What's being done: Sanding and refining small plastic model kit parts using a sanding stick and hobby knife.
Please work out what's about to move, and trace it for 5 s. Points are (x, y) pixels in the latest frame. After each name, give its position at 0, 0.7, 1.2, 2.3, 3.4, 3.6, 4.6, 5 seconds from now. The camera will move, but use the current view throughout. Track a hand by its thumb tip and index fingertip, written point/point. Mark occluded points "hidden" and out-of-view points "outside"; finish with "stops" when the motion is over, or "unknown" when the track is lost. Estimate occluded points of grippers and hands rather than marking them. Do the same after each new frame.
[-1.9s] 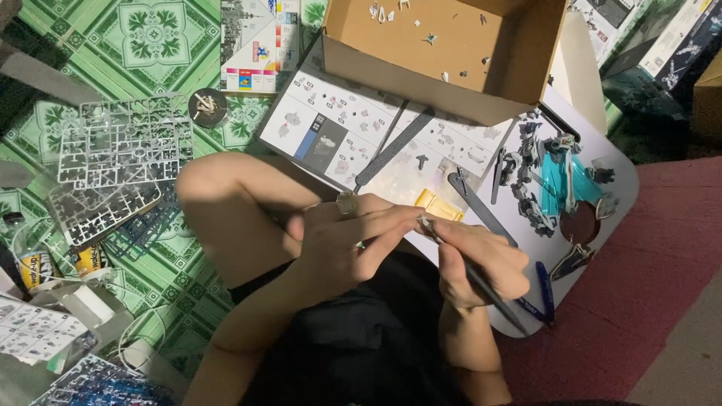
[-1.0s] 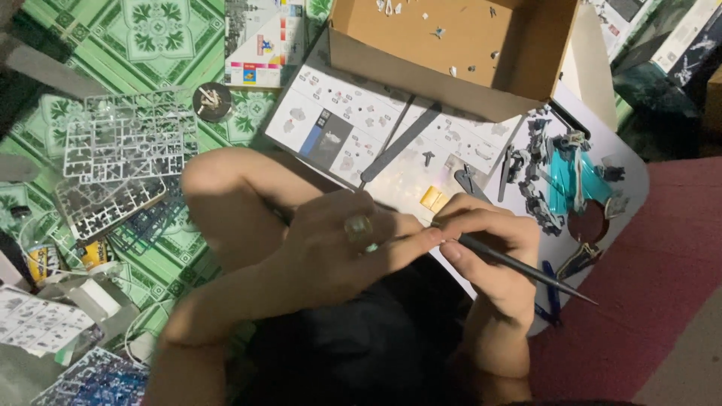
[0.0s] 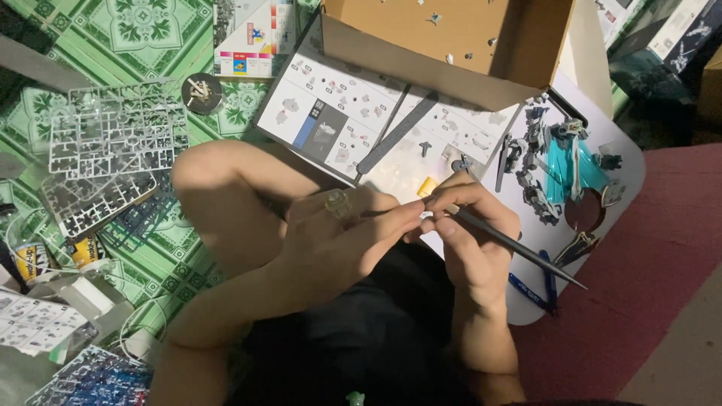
small white plastic model part: (426, 214) (433, 219) (427, 230) (433, 257) (438, 250) (438, 257) (437, 277) (438, 280)
black-handled hobby knife: (510, 245) (504, 238) (511, 258) (515, 257) stops
left hand: (413, 220)/(422, 206) (415, 226)/(432, 210) (407, 238)/(411, 228) (421, 247)/(419, 268) (415, 238)/(421, 260) (422, 243)/(424, 268) (425, 261)/(421, 285) (425, 263)/(421, 284)
right hand: (441, 223)/(434, 207) (435, 223)/(436, 216) (479, 241)/(481, 215) (470, 265)/(461, 250) (459, 253)/(455, 237) (465, 258)/(463, 244) (487, 277)/(461, 269) (490, 281)/(475, 272)

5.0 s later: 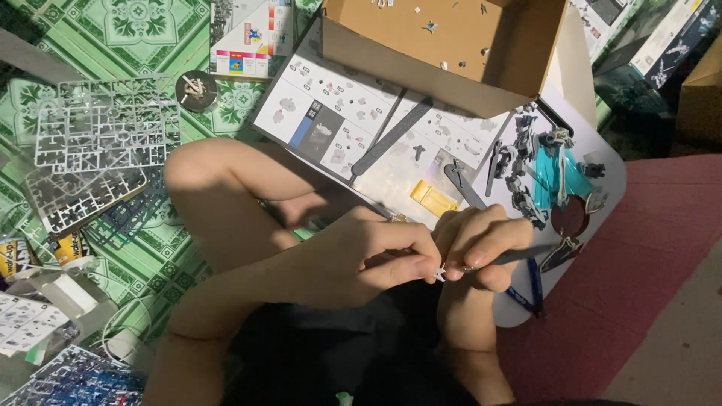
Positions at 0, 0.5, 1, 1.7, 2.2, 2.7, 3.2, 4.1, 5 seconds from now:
small white plastic model part: (440, 274) (444, 274) (447, 275) (447, 271) (448, 265) stops
black-handled hobby knife: (513, 256) (509, 274) (511, 273) (508, 270) (511, 267) (520, 278) (523, 280) (520, 277) (521, 283)
left hand: (428, 257)/(423, 278) (425, 277)/(427, 269) (429, 277)/(429, 267) (427, 272)/(434, 268) (429, 272)/(432, 266) (431, 266)/(431, 261) (434, 266)/(429, 265) (431, 258)/(424, 261) (433, 259)/(425, 273)
right hand: (486, 277)/(472, 267) (471, 289)/(467, 276) (470, 290)/(468, 278) (469, 284)/(468, 274) (482, 277)/(475, 263) (481, 275)/(472, 258) (487, 280)/(471, 262) (475, 270)/(464, 258) (466, 280)/(466, 265)

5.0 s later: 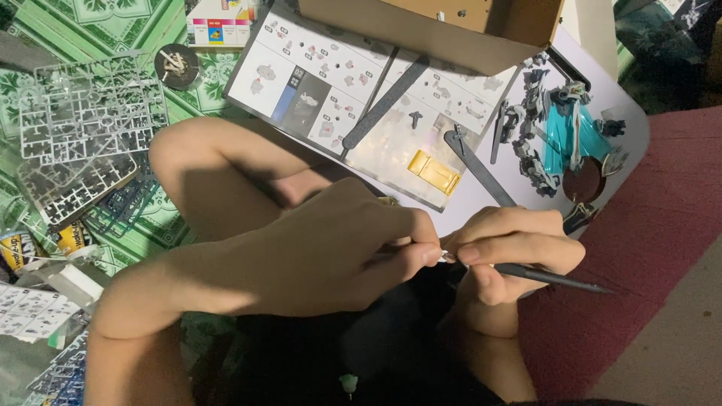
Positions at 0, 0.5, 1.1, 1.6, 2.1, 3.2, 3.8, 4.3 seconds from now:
small white plastic model part: (444, 256) (438, 264) (438, 266) (436, 262) (437, 261) (440, 271) (434, 259) (443, 260)
black-handled hobby knife: (530, 274) (534, 273) (531, 261) (523, 277) (519, 286) (522, 274) (512, 269) (517, 259)
right hand: (468, 270)/(469, 253) (465, 269)/(456, 255) (468, 269)/(455, 256) (472, 271)/(461, 260) (463, 274)/(457, 260) (458, 269)/(452, 259) (470, 277)/(460, 254) (462, 258)/(456, 239)

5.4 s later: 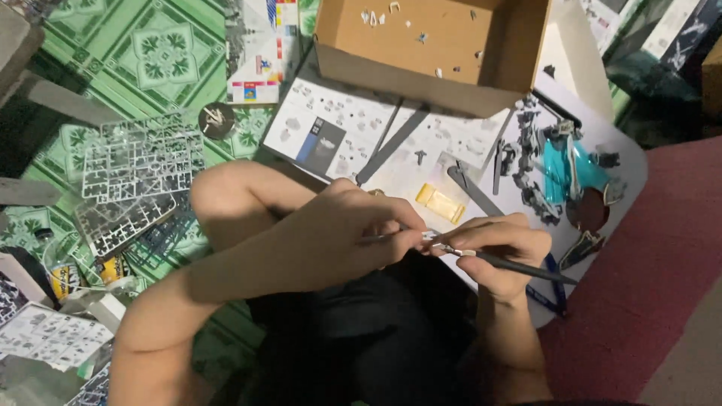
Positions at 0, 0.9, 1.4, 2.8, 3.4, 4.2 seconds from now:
black-handled hobby knife: (505, 263) (502, 263) (503, 264) (501, 269) (500, 271) (523, 261)
left hand: (407, 240)/(410, 248) (414, 247)/(415, 248) (412, 255)/(415, 255) (410, 259)/(426, 252) (408, 244)/(410, 248) (401, 246)/(409, 242)
right hand: (461, 263)/(461, 245) (454, 262)/(454, 247) (456, 261)/(455, 245) (452, 267)/(451, 251) (426, 244)/(426, 235) (457, 224)/(468, 214)

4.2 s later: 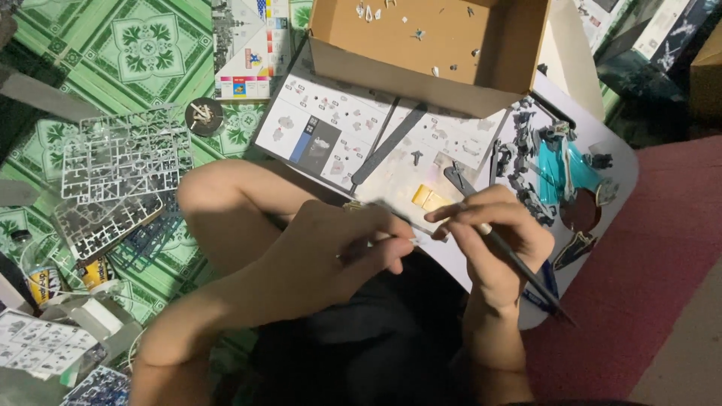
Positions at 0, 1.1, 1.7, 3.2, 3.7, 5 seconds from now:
small white plastic model part: (413, 240) (434, 261) (437, 264) (437, 260) (442, 273) (435, 289)
black-handled hobby knife: (519, 265) (514, 276) (505, 281) (494, 323) (516, 295) (494, 303)
left hand: (398, 253)/(406, 249) (416, 269)/(433, 254) (418, 267)/(431, 259) (415, 270)/(425, 257) (419, 278)/(429, 270) (411, 294)/(421, 291)
right hand: (453, 228)/(464, 218) (487, 280)/(475, 259) (473, 284)/(469, 268) (438, 278)/(451, 264) (466, 277)/(479, 260) (465, 302)/(477, 286)

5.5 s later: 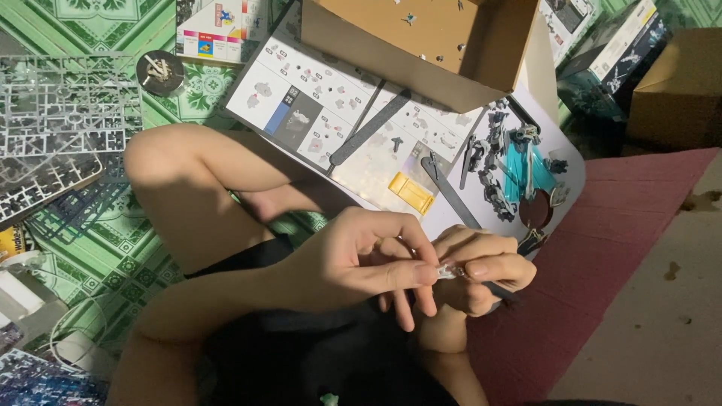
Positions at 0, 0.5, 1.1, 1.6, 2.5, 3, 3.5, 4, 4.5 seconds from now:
small white plastic model part: (446, 272) (448, 277) (448, 282) (443, 285) (342, 230) (338, 231) (337, 230) (369, 211) (400, 194)
black-handled hobby knife: (492, 288) (504, 283) (500, 278) (496, 272) (456, 220) (444, 202) hidden hidden hidden
gray sanding stick: (451, 196) (451, 196) (451, 196) (451, 196) (451, 196) (451, 196) (443, 177) (430, 173) (417, 183)
left hand: (419, 277)/(429, 274) (423, 283)/(431, 283) (423, 288)/(430, 288) (424, 290)/(426, 294) (335, 231)/(339, 234) (335, 228)/(341, 239) (335, 227)/(338, 236) (367, 211)/(367, 214) (400, 194)/(397, 196)
right hand: (474, 287)/(476, 270) (491, 284)/(465, 266) (493, 283)/(479, 274) (483, 279)/(462, 278) (450, 191)/(446, 181) (454, 174)/(444, 159) (439, 179)/(434, 164) (430, 176)/(428, 164) (421, 193)/(421, 186)

